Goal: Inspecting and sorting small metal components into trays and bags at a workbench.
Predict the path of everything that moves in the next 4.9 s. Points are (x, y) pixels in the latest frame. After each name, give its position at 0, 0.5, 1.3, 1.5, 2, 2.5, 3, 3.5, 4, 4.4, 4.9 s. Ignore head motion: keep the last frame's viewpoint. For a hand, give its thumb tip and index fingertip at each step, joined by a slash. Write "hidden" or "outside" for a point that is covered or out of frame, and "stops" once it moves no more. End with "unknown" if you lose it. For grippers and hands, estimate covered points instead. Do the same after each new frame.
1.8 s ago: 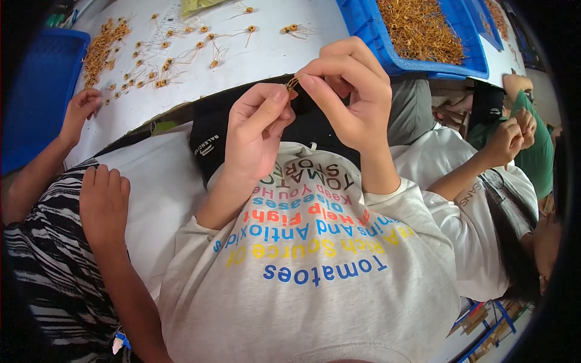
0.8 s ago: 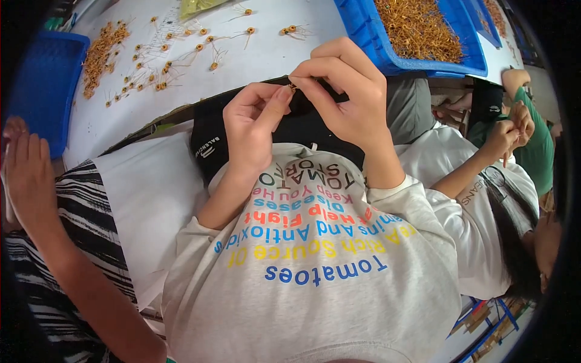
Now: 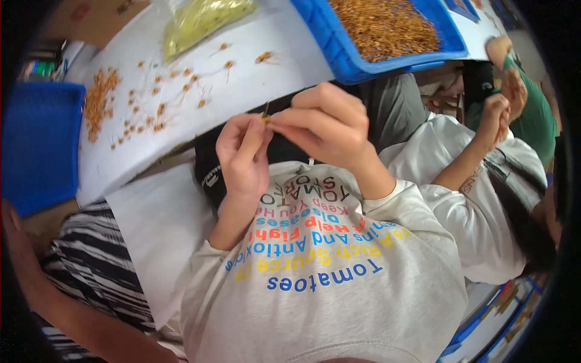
small copper-wire coil with leads: (265, 116) (270, 122) (273, 128) (273, 124) (284, 109) (279, 113) (272, 109) (284, 110) (284, 104) (283, 105) (301, 101)
left hand: (257, 125)/(260, 121) (259, 129)/(261, 128) (261, 129)/(262, 135) (259, 127)/(258, 131) (273, 117)/(273, 113) (269, 119)/(272, 114) (270, 112)/(269, 107) (272, 112)/(273, 110) (276, 109)/(278, 107) (269, 107)/(272, 106) (284, 106)/(287, 103)
right hand: (282, 121)/(283, 118) (284, 124)/(288, 121) (300, 123)/(307, 126) (304, 123)/(310, 120) (301, 123)/(302, 118) (303, 119)/(306, 117) (299, 119)/(306, 116) (309, 119)/(314, 119) (307, 115)/(312, 115) (310, 117)/(315, 112) (318, 113)/(322, 108)

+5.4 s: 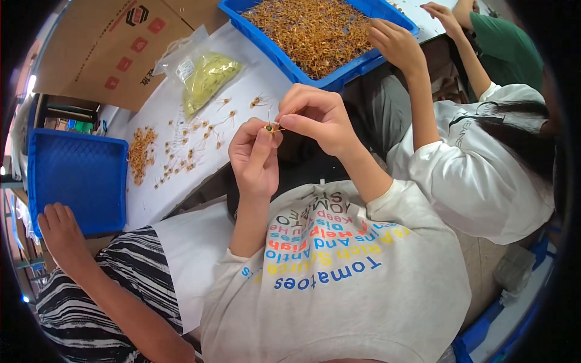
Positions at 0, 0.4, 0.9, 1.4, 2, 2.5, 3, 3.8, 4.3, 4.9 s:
small copper-wire coil with leads: (270, 128) (271, 130) (275, 125) (260, 121) (246, 126) stops
clear plastic bag of yellow parts: (203, 77) (203, 77) (203, 77) (203, 77) (203, 77) (211, 80) (212, 79) (152, 98) stops
small yellow plastic part: hidden hidden hidden hidden hidden hidden hidden (157, 33) (111, 19) (115, 35)
left hand: (266, 135)/(270, 130) (264, 137)/(271, 130) (274, 147)/(282, 138) (293, 170)/(297, 165) (292, 170)/(296, 166) (274, 189)/(279, 184) (275, 186)/(279, 183) (228, 187)/(234, 183) (103, 225)/(106, 228) (288, 184)/(292, 182)
right hand: (282, 127)/(282, 124) (279, 136)/(276, 127) (270, 136)/(269, 127) (260, 126)/(263, 120) (188, 65)/(183, 58) (206, 56)/(209, 59) (205, 56)/(203, 57) (157, 30)/(155, 30) (111, 15)/(109, 16) (118, 28)/(117, 27)

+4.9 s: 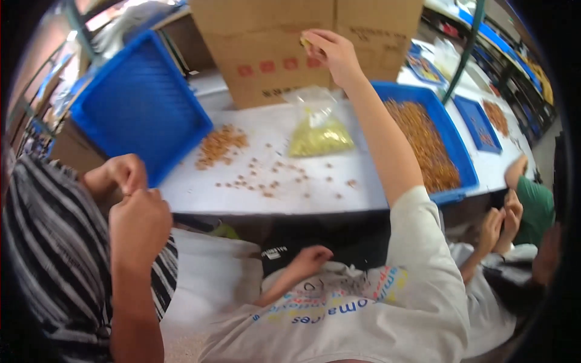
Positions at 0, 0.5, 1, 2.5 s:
clear plastic bag of yellow parts: (319, 131) (326, 137) (325, 137) (320, 149)
left hand: (328, 258)/(330, 258) (329, 263)/(330, 262) (323, 257)/(325, 258) (284, 271)/(291, 268)
right hand: (312, 39)/(309, 37) (328, 90)/(329, 87) (324, 103)/(326, 103) (269, 132)/(267, 135)

